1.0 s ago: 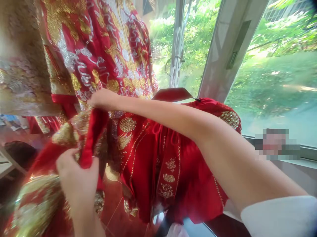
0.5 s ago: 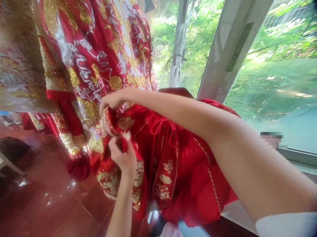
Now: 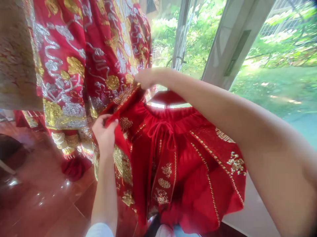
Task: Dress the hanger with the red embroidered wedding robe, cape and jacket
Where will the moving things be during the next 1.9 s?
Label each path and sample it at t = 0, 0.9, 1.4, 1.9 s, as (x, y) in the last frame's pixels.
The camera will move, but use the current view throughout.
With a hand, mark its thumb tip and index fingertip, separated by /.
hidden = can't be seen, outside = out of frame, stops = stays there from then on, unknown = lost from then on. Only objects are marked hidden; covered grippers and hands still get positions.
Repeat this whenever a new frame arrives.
red jacket with gold phoenix embroidery: (121, 151) (135, 146) (136, 148) (138, 146)
left hand: (118, 120)/(113, 116) (153, 103)/(152, 98) (155, 104)/(155, 99) (155, 95)/(154, 94)
right hand: (137, 68)/(141, 80) (149, 89)/(145, 87) (176, 109)/(169, 113) (165, 106)/(169, 112)

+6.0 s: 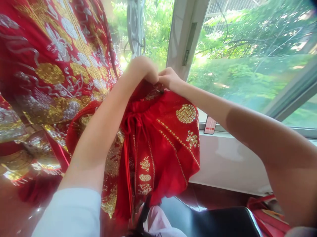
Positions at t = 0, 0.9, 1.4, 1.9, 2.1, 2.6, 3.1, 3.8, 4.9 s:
red jacket with gold phoenix embroidery: (109, 148) (112, 147) (99, 133) (98, 133) (98, 134) (108, 136) (120, 140) (146, 141) (138, 141)
right hand: (148, 80)/(156, 86) (155, 82)/(160, 83) (165, 76)/(162, 74) (181, 87)/(186, 91) (188, 95)/(190, 98) (224, 82)/(220, 74) (175, 143)/(172, 122) (170, 91)/(167, 101) (170, 97)/(168, 100)

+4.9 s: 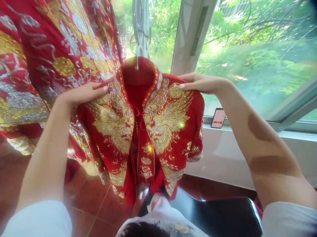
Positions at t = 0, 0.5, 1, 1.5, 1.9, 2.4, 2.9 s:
red jacket with gold phoenix embroidery: (141, 128) (141, 128) (144, 122) (144, 123) (144, 121) (145, 120) (142, 124)
left hand: (111, 86)/(105, 95) (125, 115)/(110, 103) (128, 149)/(128, 155) (141, 144)/(141, 143) (126, 166)/(120, 164) (121, 178)/(117, 175) unknown
right hand: (172, 86)/(170, 90) (165, 111)/(173, 95) (159, 148)/(160, 132) (140, 139)/(144, 127) (156, 154)/(165, 146) (163, 159)/(163, 165) (142, 155)/(142, 162)

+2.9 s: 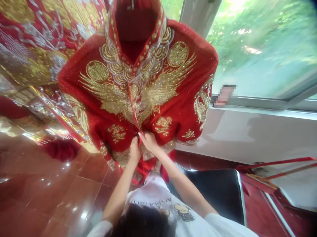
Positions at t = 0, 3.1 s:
right hand: (138, 135)/(139, 142) (144, 166)/(146, 166)

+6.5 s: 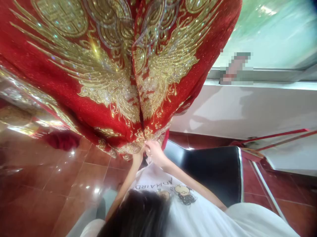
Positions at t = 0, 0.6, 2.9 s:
red jacket with gold phoenix embroidery: (139, 89) (133, 80) (138, 86)
right hand: (145, 144)/(146, 148) (137, 114)/(138, 118) outside

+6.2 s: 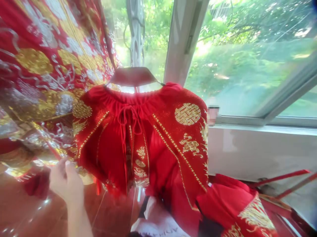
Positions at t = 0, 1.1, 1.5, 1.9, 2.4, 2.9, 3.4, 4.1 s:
red pleated drawstring cape: (144, 142) (136, 143) (140, 146) (140, 144) (139, 145) (137, 144) (140, 146) (139, 139)

